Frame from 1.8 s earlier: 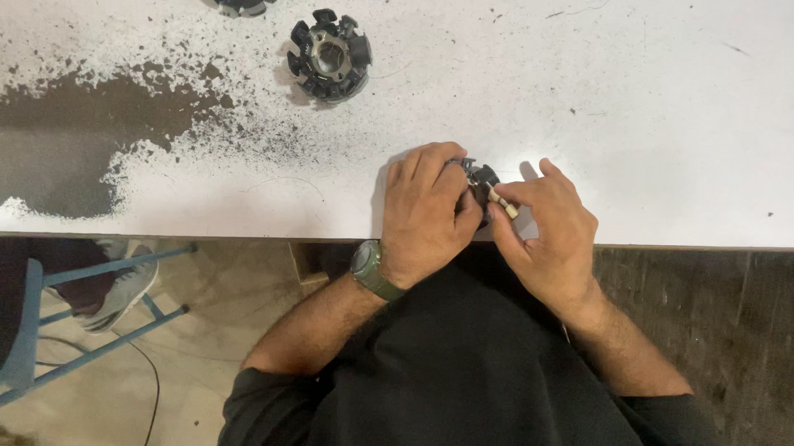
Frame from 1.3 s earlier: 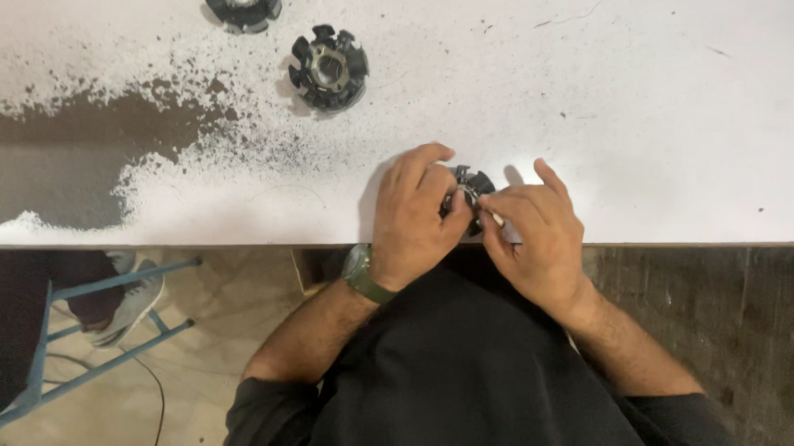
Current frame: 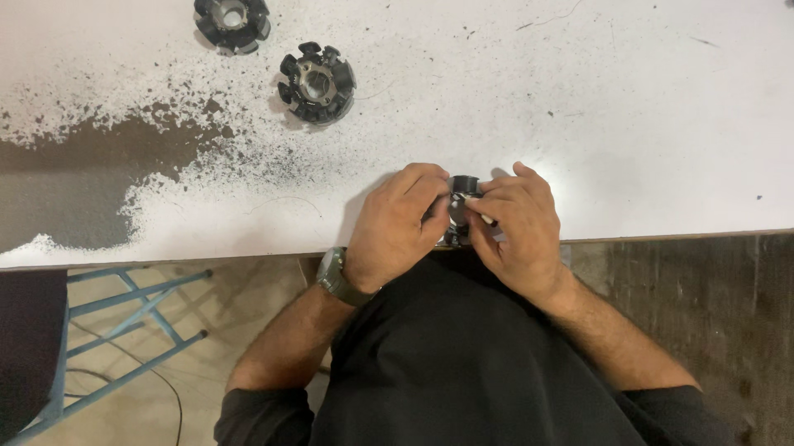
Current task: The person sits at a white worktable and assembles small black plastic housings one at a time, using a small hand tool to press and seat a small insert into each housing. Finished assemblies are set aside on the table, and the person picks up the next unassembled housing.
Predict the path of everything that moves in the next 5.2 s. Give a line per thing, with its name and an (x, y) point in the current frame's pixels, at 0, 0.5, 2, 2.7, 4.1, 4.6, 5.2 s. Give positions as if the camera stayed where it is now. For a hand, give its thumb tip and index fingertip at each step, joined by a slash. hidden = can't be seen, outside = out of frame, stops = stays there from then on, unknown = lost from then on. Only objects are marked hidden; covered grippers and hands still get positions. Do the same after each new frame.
small blade tool with cream handle: (480, 213) (483, 218) (502, 195) (496, 211) (497, 212) (507, 204) (495, 217)
black toothed housing with metal hub: (457, 211) (459, 214) (615, 88) stops
black toothed housing with metal hub: hidden hidden (458, 196) (460, 199) (469, 204) (464, 207) (468, 212)
left hand: (443, 202)/(443, 190) (449, 212)/(447, 199) (465, 201)/(458, 192) (467, 201)/(467, 178) (467, 203)/(462, 193) (460, 193)/(459, 179) (457, 197)/(455, 185)
right hand: (470, 211)/(474, 202) (471, 211)/(477, 204) (490, 195)/(499, 182) (492, 211)/(495, 196) (494, 213)/(494, 204) (494, 200)/(500, 192) (485, 215)/(492, 206)

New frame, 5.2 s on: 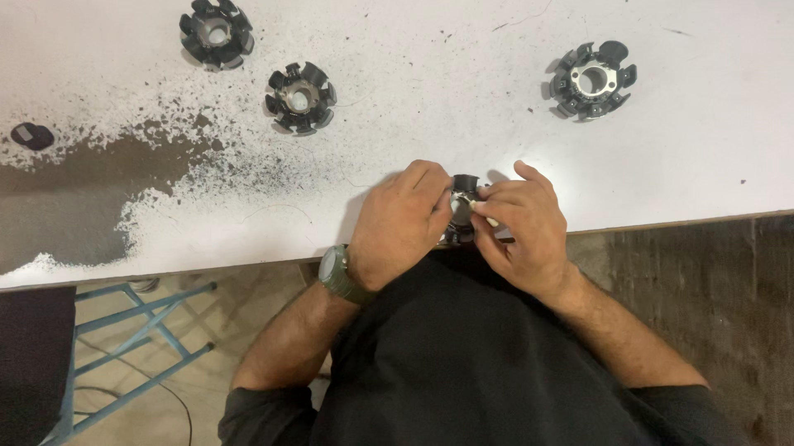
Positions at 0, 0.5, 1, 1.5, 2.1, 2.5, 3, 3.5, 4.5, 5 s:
small blade tool with cream handle: (485, 214) (485, 215) (515, 178) (538, 184) (467, 202) (462, 207) (472, 204) (472, 209) stops
black toothed housing with metal hub: (457, 211) (459, 210) (498, 184) (566, 146) stops
black toothed housing with metal hub: (299, 98) (299, 98) (299, 98) (388, 167) (429, 199) (428, 200) (435, 198) stops
left hand: (447, 196)/(444, 185) (451, 213)/(445, 195) (353, 147)/(345, 138) (418, 202)/(391, 107) (432, 202)/(428, 185) (431, 206)/(429, 192) (440, 199)/(436, 190) (441, 209)/(431, 197) (437, 202)/(435, 188) (441, 216)/(438, 205)
right hand: (476, 213)/(481, 203) (474, 213)/(478, 204) (507, 178)/(512, 171) (534, 187)/(547, 180) (461, 206)/(463, 194) (457, 207)/(456, 196) (463, 205)/(467, 193) (464, 209)/(468, 197) stops

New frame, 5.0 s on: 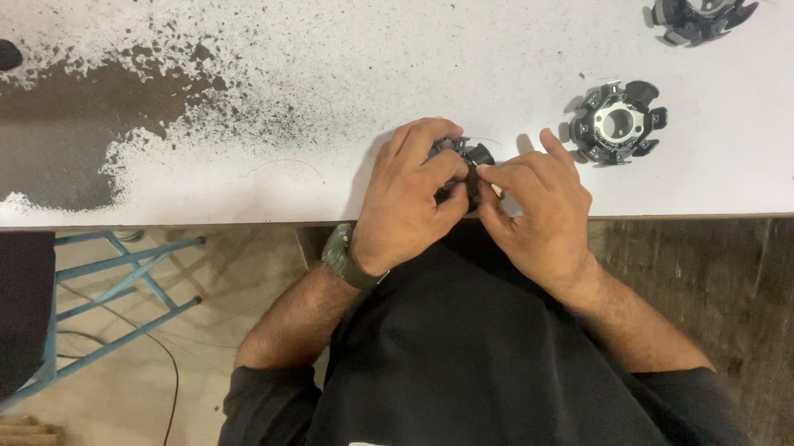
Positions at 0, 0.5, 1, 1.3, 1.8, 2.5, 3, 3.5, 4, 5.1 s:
small blade tool with cream handle: (491, 185) (501, 186) (492, 185) (497, 172) (496, 167) (492, 189) (531, 165) (659, 109) (604, 151) (511, 194)
black toothed housing with metal hub: (460, 173) (462, 175) (461, 178) (455, 180) (457, 182) (464, 183) (513, 171) (636, 116) (668, 102) (671, 103)
black toothed housing with metal hub: hidden hidden hidden hidden hidden hidden hidden hidden (469, 126) (469, 183)
left hand: (459, 188)/(458, 175) (461, 174)/(457, 165) (457, 172)/(451, 166) (451, 161)/(454, 144) (448, 177)/(454, 162) (448, 179)/(450, 157) (464, 143)/(452, 102) unknown
right hand: (487, 184)/(487, 172) (494, 189)/(499, 175) (490, 185)/(489, 175) (489, 173)/(495, 161) (486, 169)/(490, 157) (481, 184)/(486, 177) (526, 164)/(530, 156) (652, 113)/(668, 107) (596, 158)/(623, 146) (500, 199)/(509, 182)

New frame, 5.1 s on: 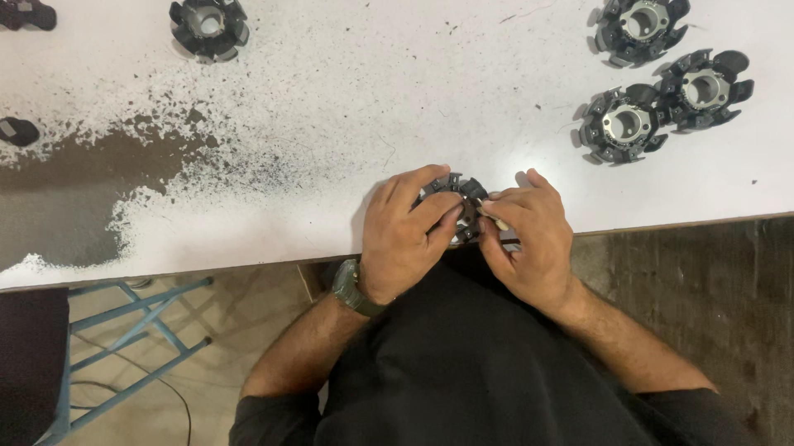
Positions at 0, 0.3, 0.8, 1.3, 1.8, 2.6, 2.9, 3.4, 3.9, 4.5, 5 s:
small blade tool with cream handle: (494, 217) (492, 220) (489, 217) (493, 220) (500, 201) (486, 215) (486, 218) (499, 188) (541, 183) (542, 189) (490, 208)
black toothed housing with metal hub: (453, 209) (455, 208) (458, 208) (461, 208) (455, 212) (457, 214) (462, 217) (486, 195) (545, 95) stops
black toothed housing with metal hub: hidden hidden hidden hidden hidden hidden hidden hidden outside (449, 183) (449, 203)
left hand: (455, 212)/(456, 197) (456, 208)/(457, 198) (464, 211)/(457, 202) (462, 208)/(458, 200) (454, 198)/(455, 174) (448, 200)/(446, 183) (447, 211)/(447, 195) (444, 190)/(433, 167) (359, 15)/outside (445, 230)/(447, 123) (456, 212)/(447, 188)
right hand: (484, 222)/(489, 206) (483, 220)/(486, 207) (482, 218)/(484, 205) (488, 218)/(486, 208) (492, 201)/(498, 190) (477, 216)/(481, 204) (475, 216)/(479, 205) (503, 184)/(504, 175) (533, 186)/(544, 176) (534, 193)/(552, 182) (485, 212)/(495, 199)

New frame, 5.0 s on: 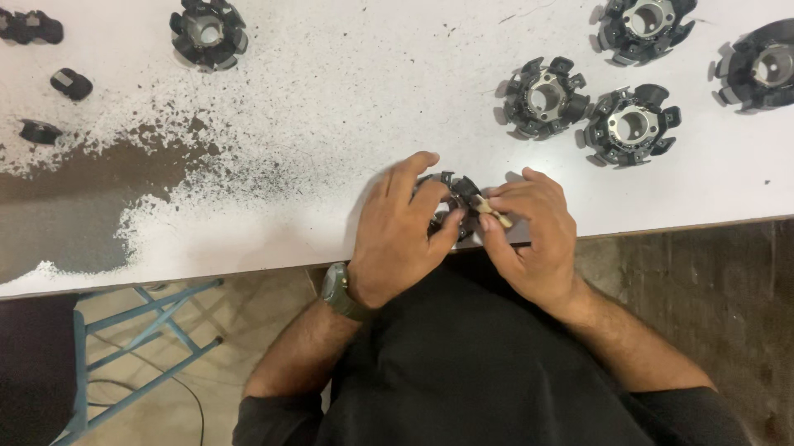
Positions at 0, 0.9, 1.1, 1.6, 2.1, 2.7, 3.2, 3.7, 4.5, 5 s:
small blade tool with cream handle: (493, 211) (490, 214) (492, 213) (493, 209) (501, 201) (491, 217) (489, 222) (494, 214) (550, 145) (523, 190)
black toothed housing with metal hub: (448, 208) (454, 208) (457, 205) (461, 207) (452, 212) (457, 215) (461, 218) (466, 216) (550, 141) (549, 143)
black toothed housing with metal hub: (208, 33) (208, 33) (208, 33) (208, 33) (208, 33) (208, 33) (208, 33) (207, 34) (205, 35) (379, 166)
left hand: (457, 215)/(448, 191) (459, 221)/(455, 208) (466, 210)/(459, 199) (463, 206)/(460, 195) (449, 197)/(447, 182) (449, 202)/(446, 187) (455, 220)/(452, 198) (468, 222)/(461, 203) (270, 29)/outside (429, 192)/(394, 82)
right hand: (487, 215)/(496, 202) (481, 213)/(483, 202) (485, 213)/(486, 201) (491, 211)/(489, 203) (492, 199)/(499, 188) (482, 214)/(485, 205) (481, 216)/(484, 212) (488, 210)/(492, 211) (548, 153)/(557, 150) (522, 190)/(530, 181)

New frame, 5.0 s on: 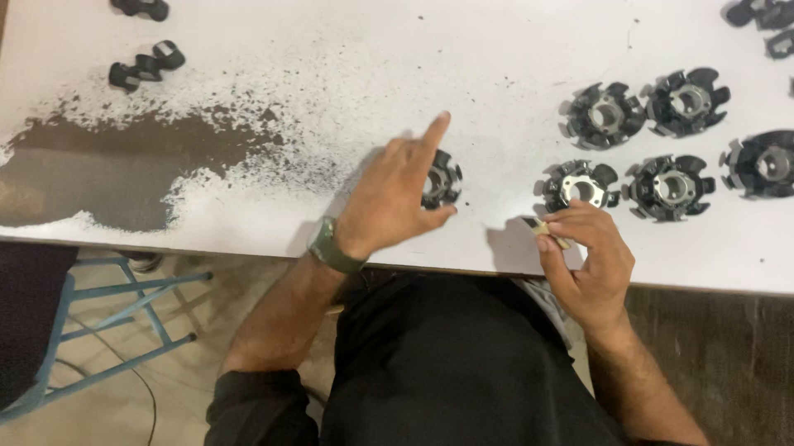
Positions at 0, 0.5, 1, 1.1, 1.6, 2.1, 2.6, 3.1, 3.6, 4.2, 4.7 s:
small blade tool with cream handle: (546, 232) (522, 249) (509, 251) (506, 252) (511, 249) (512, 252) (509, 250) (514, 251) (511, 251) (506, 255) (504, 247)
black toothed housing with metal hub: (431, 181) (482, 235) (479, 235) (481, 235) (483, 236) (482, 237) (481, 236) (481, 234) (478, 236) (471, 236) (471, 235)
left hand: (454, 219)/(445, 116) (479, 255)/(483, 227) (474, 241)/(474, 227) (475, 239)/(475, 227) (482, 238)/(477, 229) (481, 243)/(476, 230) (477, 245)/(478, 232) (484, 236)/(477, 229) (476, 235)/(474, 226) (466, 250)/(461, 239) (476, 244)/(468, 230)
right hand: (544, 232)/(555, 224) (513, 249)/(524, 240) (498, 252)/(505, 239) (499, 252)/(504, 240) (503, 249)/(509, 236) (503, 252)/(513, 243) (501, 251)/(505, 240) (504, 251)/(513, 241) (504, 253)/(514, 244) (500, 251)/(507, 243) (497, 246)/(505, 240)

